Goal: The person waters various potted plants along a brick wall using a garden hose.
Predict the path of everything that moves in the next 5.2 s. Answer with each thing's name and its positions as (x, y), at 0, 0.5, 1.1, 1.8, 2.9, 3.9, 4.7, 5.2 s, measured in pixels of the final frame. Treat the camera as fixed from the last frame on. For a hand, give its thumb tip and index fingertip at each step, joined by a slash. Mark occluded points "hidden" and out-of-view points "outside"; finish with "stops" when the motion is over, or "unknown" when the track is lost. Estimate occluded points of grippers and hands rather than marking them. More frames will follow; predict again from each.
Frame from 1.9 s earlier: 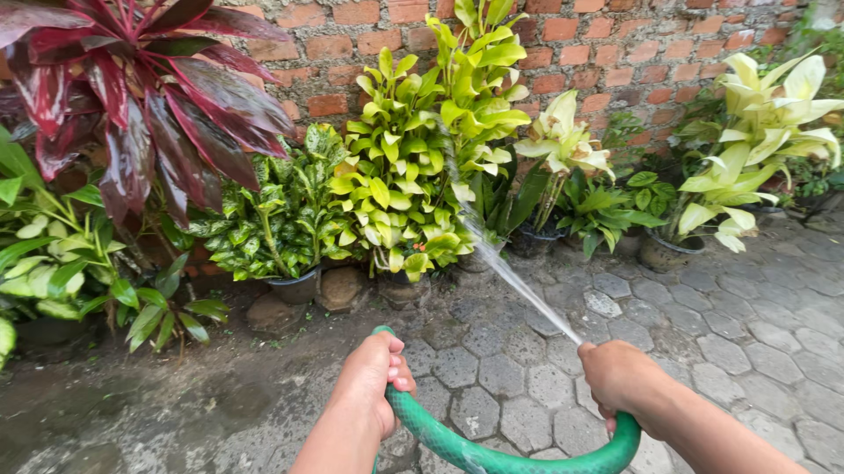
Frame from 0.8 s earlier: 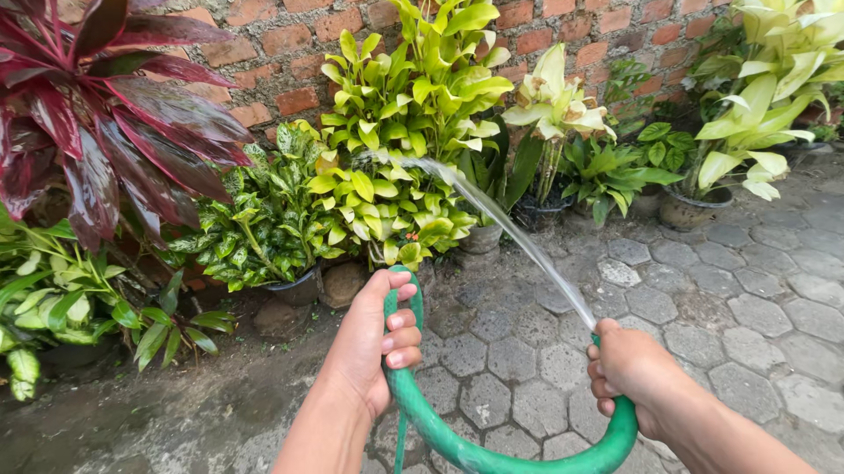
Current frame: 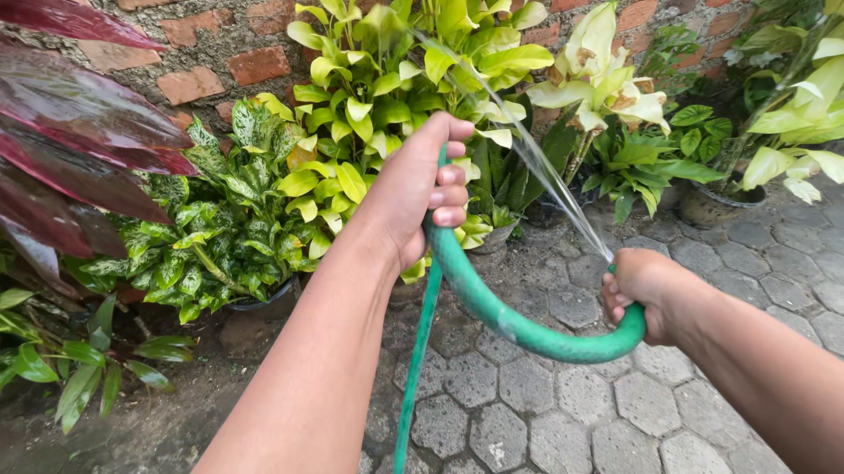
green garden hose: (527, 334) (519, 385) (590, 355) (649, 348) (655, 351) (623, 357) (579, 396) (617, 432)
left hand: (464, 132)/(459, 153) (432, 243)/(427, 255) (482, 251)/(476, 261) (527, 256)/(523, 269) (526, 254)/(523, 265) (493, 269)/(488, 284) (444, 302)/(442, 318) (489, 310)/(482, 326)
right hand: (616, 269)/(609, 277) (618, 317)/(612, 330) (656, 242)/(660, 270) (714, 259)/(717, 280) (698, 241)/(711, 274) (662, 247)/(664, 269) (596, 256)/(618, 290) (691, 307)/(688, 339)

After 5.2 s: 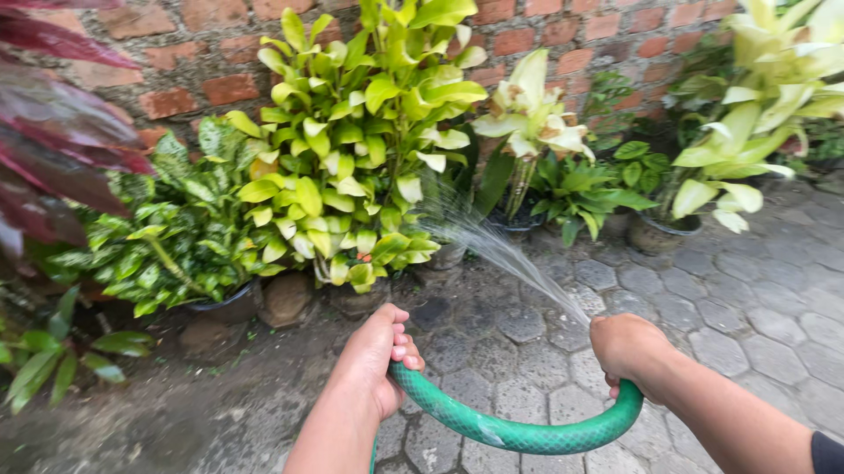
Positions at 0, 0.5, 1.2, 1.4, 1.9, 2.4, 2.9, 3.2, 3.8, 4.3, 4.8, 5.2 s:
green garden hose: (514, 437) (616, 445) (687, 416) (687, 411) (665, 374) (642, 328) (636, 311) (664, 288) (790, 281) (762, 268) (746, 304) (735, 331)
left hand: (403, 313)/(395, 327) (501, 312)/(497, 323) (561, 307)/(560, 316) (562, 305)/(562, 315) (550, 279)/(548, 286) (540, 246)/(535, 255) (537, 233)/(532, 237) (579, 190)/(572, 195) (678, 184)/(674, 190) (646, 192)/(644, 199) (623, 227)/(619, 232) (606, 245)/(600, 250)
right hand: (604, 325)/(601, 356) (728, 403)/(725, 404) (747, 328)/(751, 353) (744, 318)/(751, 353) (715, 291)/(723, 322) (693, 256)/(704, 290) (682, 242)/(691, 272) (701, 232)/(713, 256) (795, 209)/(814, 231) (759, 180)/(777, 201) (762, 210)/(783, 239) (773, 219)/(788, 256)

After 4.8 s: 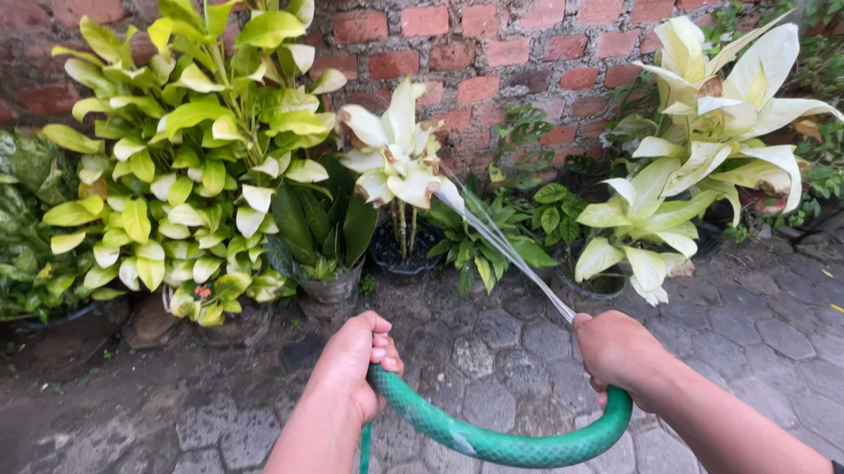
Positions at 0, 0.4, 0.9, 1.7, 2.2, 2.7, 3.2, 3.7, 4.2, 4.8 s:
green garden hose: (498, 448) outside outside outside outside outside outside outside outside outside
left hand: (386, 323)/(372, 331) (353, 346)/(338, 353) (340, 358)/(323, 368) (362, 357)/(347, 368) (382, 361)/(369, 369) (421, 361)/(406, 369) (445, 366)/(433, 370) (443, 361)/(430, 369) (442, 362)/(431, 369) (455, 363)/(443, 368)
right hand: (574, 316)/(585, 359) (566, 336)/(568, 390) (545, 374)/(553, 422) (562, 377)/(570, 423) (576, 384)/(585, 428) (641, 398)/(640, 439) (686, 415)/(682, 459) (652, 400)/(658, 449) (666, 411)/(668, 461) (685, 421)/(685, 471)

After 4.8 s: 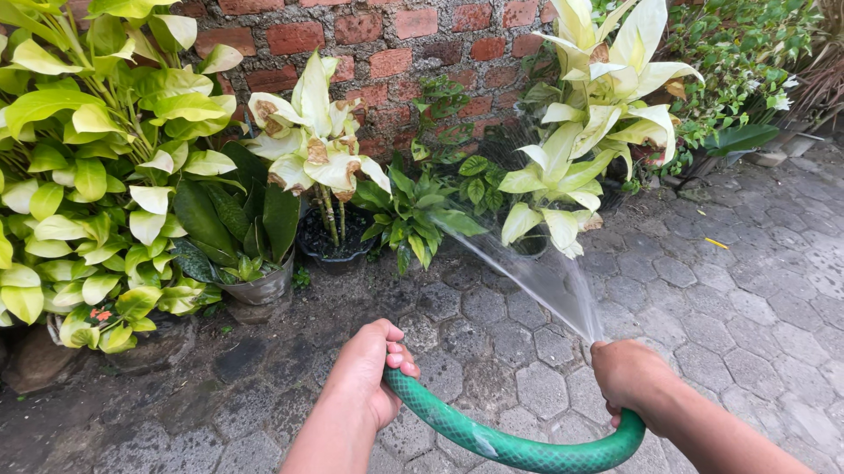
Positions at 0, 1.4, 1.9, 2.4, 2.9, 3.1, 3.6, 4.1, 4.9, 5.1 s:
green garden hose: (514, 452) (540, 433) (576, 435) (585, 423) (593, 417) (591, 406) (551, 282) (539, 348) (507, 352) (507, 356)
left hand: (398, 332)/(387, 339) (423, 321)/(417, 326) (464, 320)/(457, 325) (473, 314)/(464, 319) (485, 305)/(476, 309) (489, 293)/(480, 297) (490, 138)/(481, 147) (460, 248)/(449, 253) (423, 258)/(415, 263) (421, 262)/(411, 267)
right hand: (601, 345)/(605, 387) (627, 322)/(629, 364) (663, 351)/(661, 382) (669, 323)/(668, 365) (684, 333)/(681, 369) (684, 330)/(680, 365) (635, 250)/(629, 272) (607, 288)/(610, 311) (572, 277)/(580, 307) (561, 281)/(572, 310)

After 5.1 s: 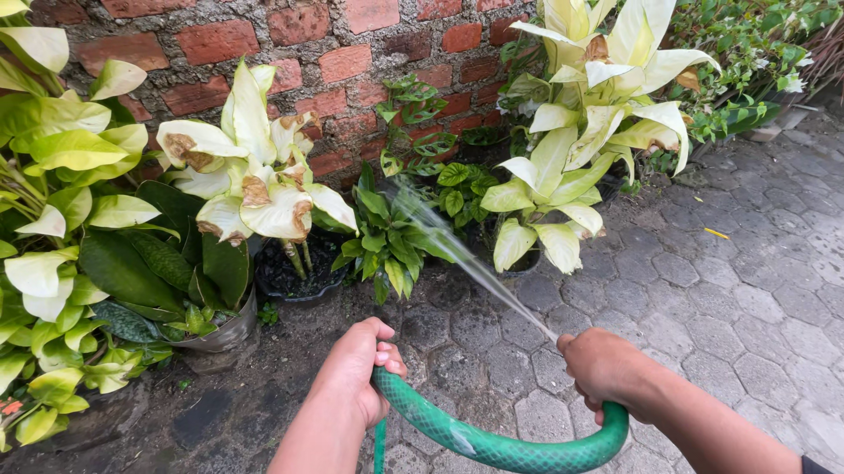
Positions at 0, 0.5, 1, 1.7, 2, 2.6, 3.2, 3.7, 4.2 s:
green garden hose: (498, 450) (531, 469) outside outside outside outside outside outside outside
left hand: (389, 328)/(377, 337) (417, 340)/(408, 348) (480, 348)/(475, 354) (537, 370)/(532, 377) (557, 374)/(551, 382) (559, 377)/(556, 386) (529, 391)/(520, 401) (507, 438)/(495, 452) (525, 461)/outside
right hand: (561, 338)/(575, 378) (616, 365)/(625, 417) (692, 404)/(698, 449) (723, 397)/(741, 436) (742, 384)/(757, 423) (737, 371)/(761, 416) (735, 407)/(737, 435) (735, 447)/outside outside

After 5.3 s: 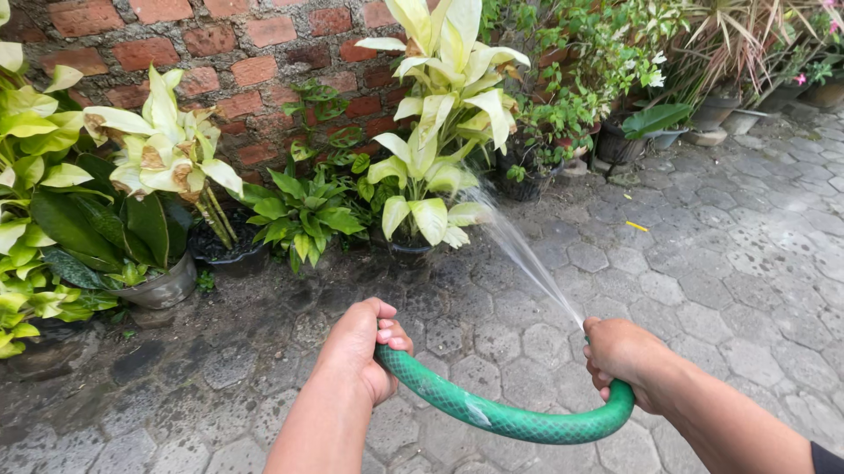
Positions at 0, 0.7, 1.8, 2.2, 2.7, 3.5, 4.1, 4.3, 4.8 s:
green garden hose: (508, 421) (559, 380) (581, 289) (635, 292) (676, 328) (784, 450) outside outside outside
left hand: (391, 307)/(380, 315) (457, 276)/(444, 282) (478, 221)/(471, 225) (517, 237)/(513, 245) (538, 277)/(537, 283) (608, 362)/(604, 378) (768, 452)/outside outside outside
right hand: (590, 325)/(593, 354) (630, 303)/(634, 332) (631, 204)/(631, 226) (653, 192)/(661, 214) (690, 201)/(698, 233) (828, 270)/(837, 315) outside outside outside

